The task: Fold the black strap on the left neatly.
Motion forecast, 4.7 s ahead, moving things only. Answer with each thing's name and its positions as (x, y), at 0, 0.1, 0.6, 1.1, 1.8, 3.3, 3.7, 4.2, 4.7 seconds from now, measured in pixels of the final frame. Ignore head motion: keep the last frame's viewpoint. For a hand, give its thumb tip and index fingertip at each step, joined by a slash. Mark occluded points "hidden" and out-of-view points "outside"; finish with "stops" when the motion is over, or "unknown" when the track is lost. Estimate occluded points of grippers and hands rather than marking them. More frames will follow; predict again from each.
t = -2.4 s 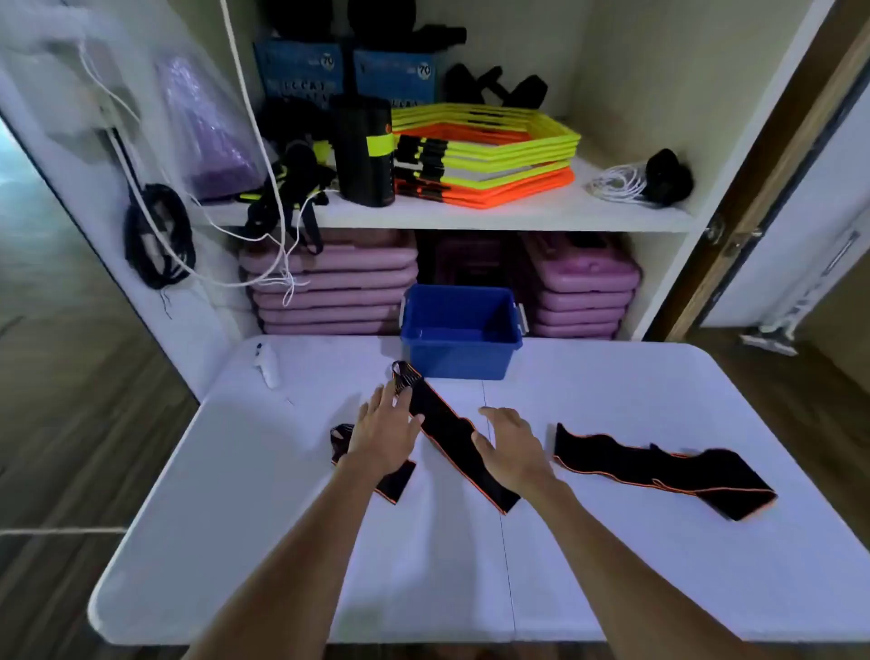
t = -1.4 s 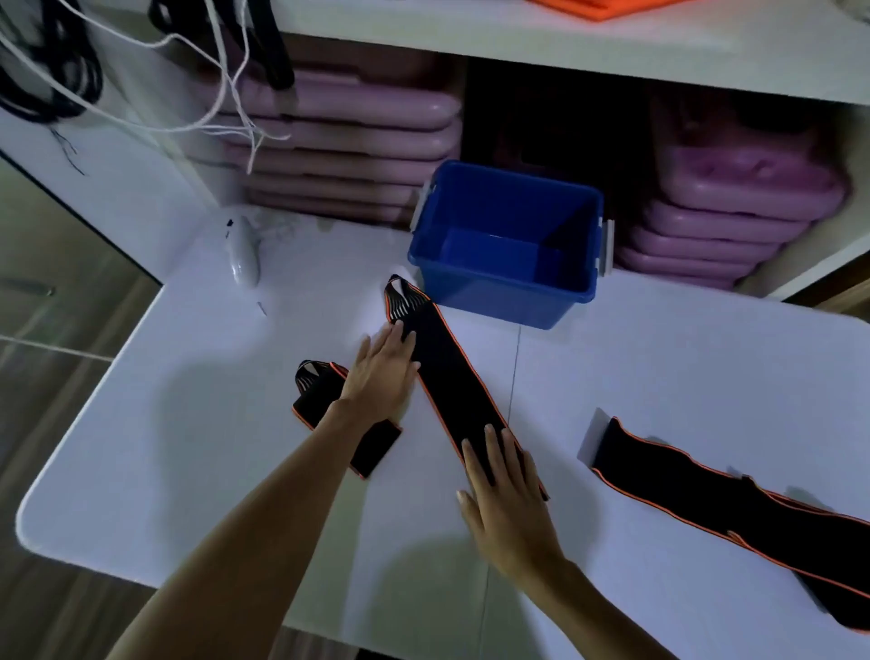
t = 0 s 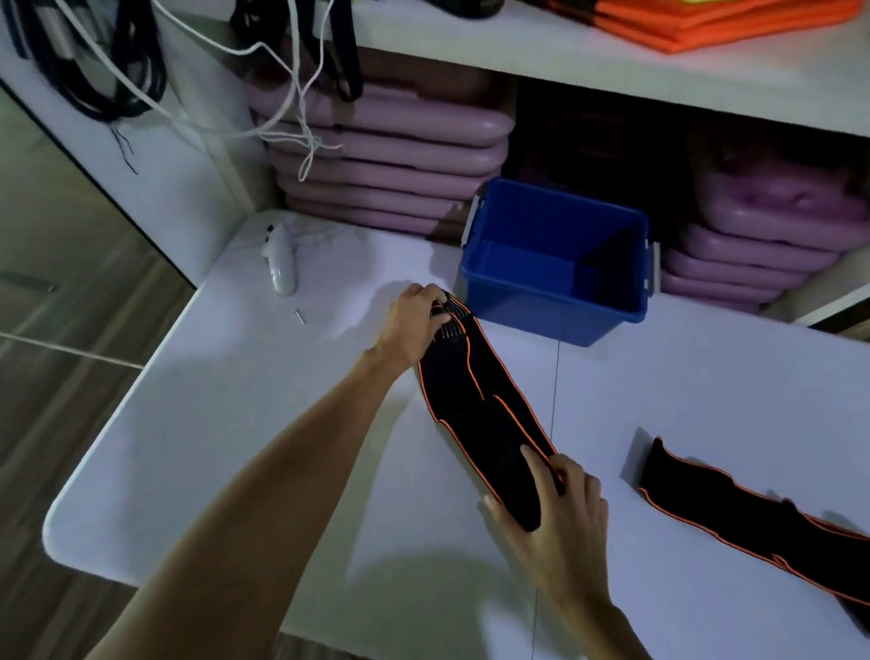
black strap with orange edges: (478, 415) (499, 421) (500, 411) (496, 409) (503, 413) (480, 432) (480, 424) (480, 405) (475, 397)
left hand: (445, 317)/(441, 304) (451, 316)/(448, 306) (442, 287)/(437, 280) (428, 291)/(431, 284) (466, 370)/(447, 339) (477, 589)/(472, 503) (471, 544)/(472, 486) (464, 474)/(462, 468) (462, 435)/(450, 414)
right hand: (489, 506)/(525, 457) (516, 523)/(551, 478) (521, 507)/(551, 471) (528, 510)/(554, 468) (533, 519)/(562, 474) (510, 578)/(496, 500) (518, 539)/(500, 487) (511, 470)/(505, 459) (506, 443)/(496, 422)

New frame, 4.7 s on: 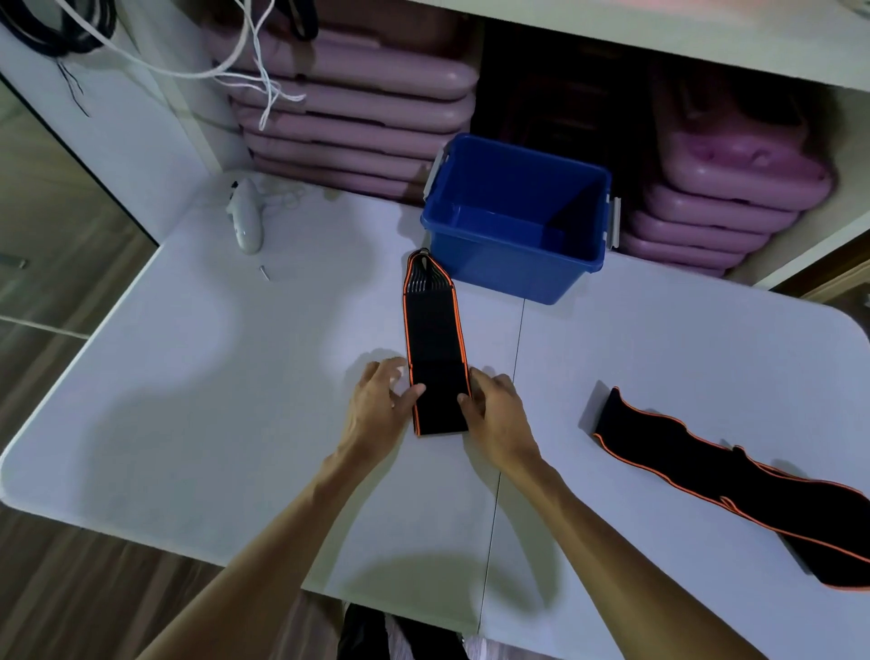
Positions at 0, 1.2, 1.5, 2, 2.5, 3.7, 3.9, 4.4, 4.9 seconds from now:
black strap with orange edges: (435, 348) (440, 351) (441, 335) (444, 339) (447, 329) (488, 250) (459, 331) (446, 347) (439, 349)
black strap with orange edges: (741, 486) (741, 486) (741, 486) (741, 486) (741, 486) (741, 486) (741, 486) (741, 486) (713, 471)
left hand: (419, 383)/(409, 364) (414, 433)/(430, 381) (428, 395)/(431, 372) (426, 334)/(412, 352) (438, 349)/(412, 326) (468, 248)/(465, 202) (450, 325)/(443, 284) (437, 342)/(433, 314) (687, 454)/(697, 429)
right hand: (464, 391)/(455, 372) (484, 443)/(460, 388) (470, 396)/(463, 372) (466, 334)/(469, 319) (457, 364)/(456, 333) (511, 258)/(521, 203) (488, 335)/(488, 288) (495, 345)/(502, 310) (768, 495)/(772, 473)

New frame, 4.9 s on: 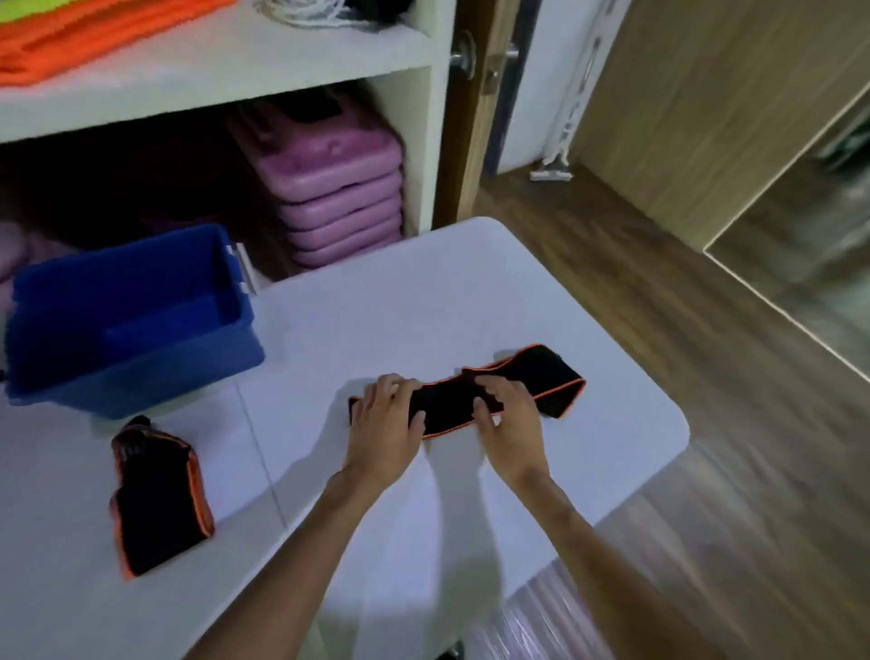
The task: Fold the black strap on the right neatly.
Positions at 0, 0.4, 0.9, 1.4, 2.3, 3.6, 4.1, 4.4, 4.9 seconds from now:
black strap with orange edges: (462, 399) (470, 394) (457, 401) (455, 399) (434, 414) (418, 447) (422, 443) (423, 437) (425, 413)
left hand: (419, 415)/(417, 388) (489, 428)/(490, 385) (460, 420)/(462, 405) (461, 423)/(457, 363) (378, 464)/(366, 402) (399, 462)/(375, 442) (408, 473)/(392, 469) (411, 573)/(410, 486) (413, 485)/(402, 504)
right hand: (480, 401)/(476, 382) (559, 421)/(559, 373) (541, 428)/(546, 364) (551, 392)/(538, 374) (545, 374)/(542, 369) (442, 328)/(434, 319) (430, 336)/(441, 306) (462, 483)/(435, 457) (448, 484)/(444, 465)

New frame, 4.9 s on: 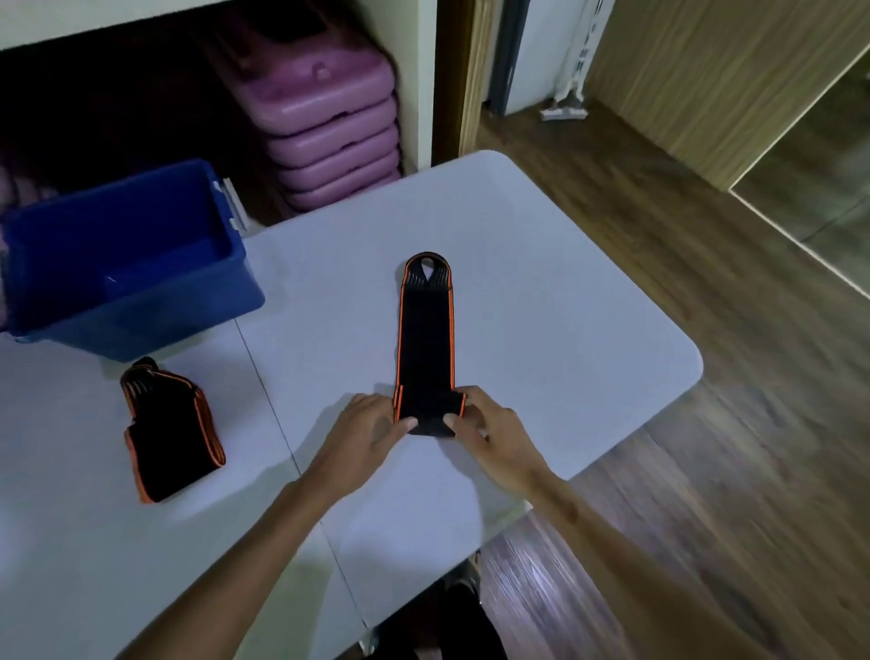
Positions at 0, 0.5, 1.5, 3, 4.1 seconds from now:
left hand: (414, 416)/(403, 433) (407, 377)/(387, 397) (388, 389)/(410, 343) (418, 394)/(419, 347) (432, 409)/(432, 380)
right hand: (449, 414)/(445, 398) (442, 388)/(446, 347) (451, 385)/(443, 347) (442, 383)/(434, 352) (449, 337)/(430, 309)

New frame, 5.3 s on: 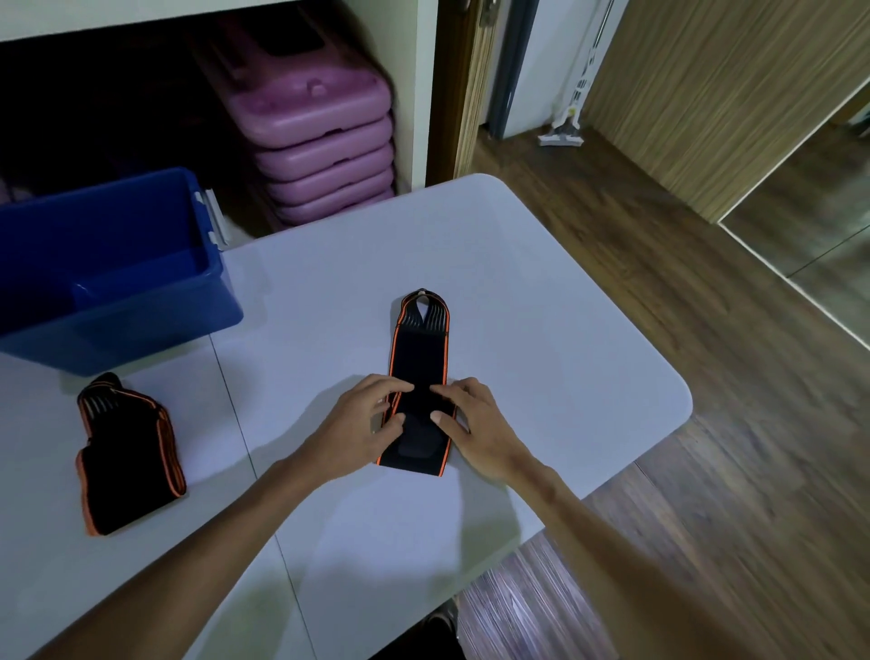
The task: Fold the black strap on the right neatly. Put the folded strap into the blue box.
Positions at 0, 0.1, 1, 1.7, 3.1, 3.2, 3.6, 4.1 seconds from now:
black strap with orange edges: (419, 384) (418, 382) (414, 383) (421, 354) (139, 283) (67, 264) (54, 280) (78, 300)
left hand: (399, 413)/(413, 385) (412, 411)/(415, 380) (365, 469)/(397, 397) (402, 346)/(381, 385) (131, 293)/(105, 254) (59, 277)/(19, 235) outside outside
right hand: (437, 410)/(433, 384) (435, 407)/(429, 387) (446, 446)/(426, 396) (439, 371)/(444, 392) (168, 260)/(178, 273) (104, 242)/(117, 255) (76, 255)/(84, 265) (91, 273)/(123, 283)

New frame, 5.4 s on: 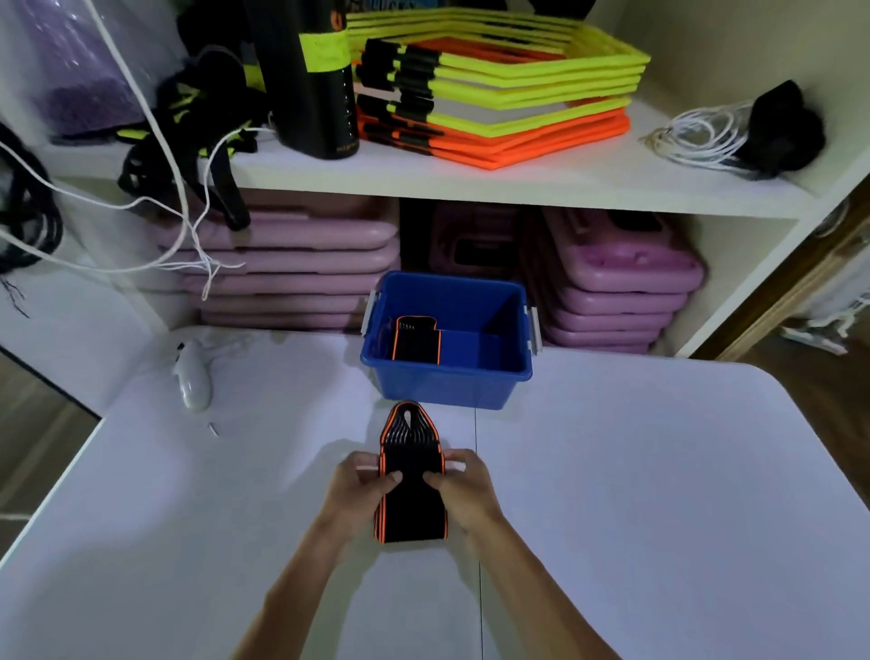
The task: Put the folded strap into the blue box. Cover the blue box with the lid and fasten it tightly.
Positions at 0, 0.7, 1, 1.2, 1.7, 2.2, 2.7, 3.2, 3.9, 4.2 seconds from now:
black strap with orange edges: (411, 479) (469, 328) (471, 356) (469, 362) (459, 354) hidden hidden hidden hidden (527, 270)
blue lid with black handle: hidden hidden hidden hidden hidden hidden hidden outside outside (559, 51)
left hand: (396, 476)/(384, 470) (412, 298)/(400, 272) (399, 316)/(392, 288) (401, 315)/(393, 285) (401, 311)/(391, 286) outside unknown
right hand: (431, 480)/(434, 461) (482, 322)/(480, 301) (484, 344)/(476, 335) (476, 348)/(474, 347) (462, 335)/(473, 323) outside unknown

